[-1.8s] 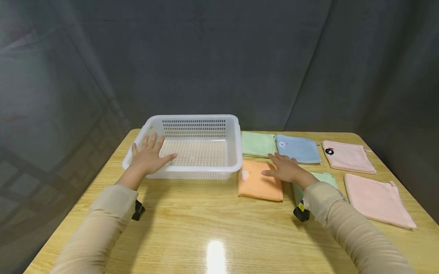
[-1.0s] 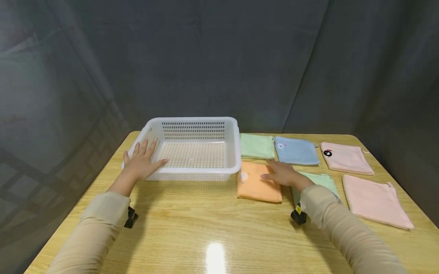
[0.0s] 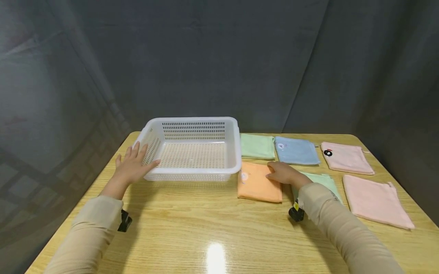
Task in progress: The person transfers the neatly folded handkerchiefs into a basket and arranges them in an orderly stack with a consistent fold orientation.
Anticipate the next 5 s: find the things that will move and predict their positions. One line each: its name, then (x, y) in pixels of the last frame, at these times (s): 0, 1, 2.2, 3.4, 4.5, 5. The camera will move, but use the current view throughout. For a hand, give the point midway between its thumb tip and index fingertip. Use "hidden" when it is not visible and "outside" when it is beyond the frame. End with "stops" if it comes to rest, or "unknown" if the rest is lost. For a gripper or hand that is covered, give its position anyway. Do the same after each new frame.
orange folded handkerchief: (260, 182) (260, 182) (259, 183) (259, 182) (265, 176) (266, 173)
right hand: (273, 176) (268, 171) (269, 171) (269, 165) (278, 160) (280, 157)

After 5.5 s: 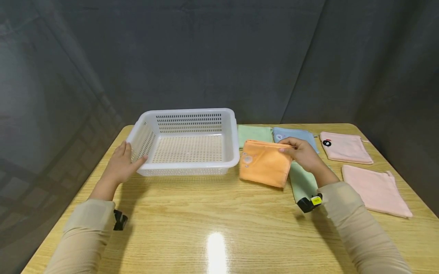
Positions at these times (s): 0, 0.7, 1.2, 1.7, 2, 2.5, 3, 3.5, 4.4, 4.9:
orange folded handkerchief: (265, 164) (268, 161) (269, 160) (268, 159) (268, 158) (267, 158) (265, 157) (262, 155) (256, 147) (255, 145)
right hand: (282, 147) (286, 145) (287, 144) (288, 143) (288, 142) (288, 141) (287, 140) (284, 137) (277, 131) (276, 128)

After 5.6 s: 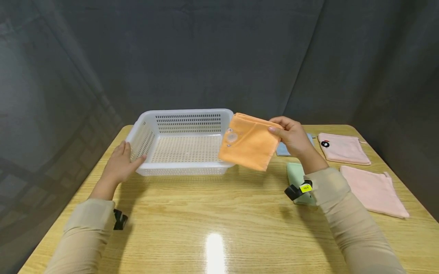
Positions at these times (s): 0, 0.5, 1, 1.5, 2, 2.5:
orange folded handkerchief: (250, 142) (249, 139) (244, 135) (239, 133) (235, 132) (230, 132)
right hand: (272, 125) (271, 122) (267, 119) (261, 117) (257, 116) (251, 115)

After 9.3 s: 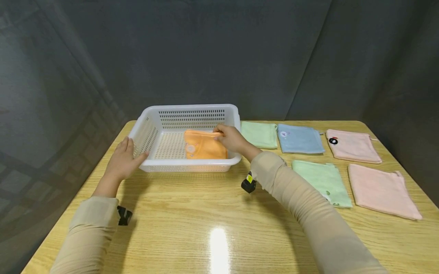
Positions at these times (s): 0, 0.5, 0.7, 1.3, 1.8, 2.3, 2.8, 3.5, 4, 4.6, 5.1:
right hand: (215, 136) (216, 135) (216, 135) (216, 138) (218, 138) (217, 139) (216, 134) (214, 134) (214, 126) (216, 126) (222, 131)

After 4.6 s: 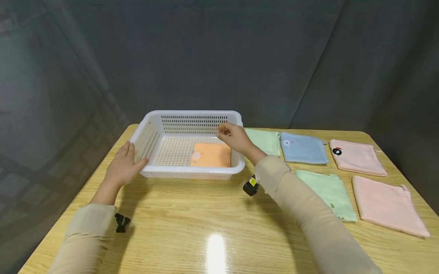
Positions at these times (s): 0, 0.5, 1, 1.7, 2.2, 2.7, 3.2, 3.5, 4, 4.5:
right hand: (218, 132) (225, 138) (234, 144) (249, 149) (258, 153) (269, 155) (282, 159) (288, 161) (300, 164) (308, 168)

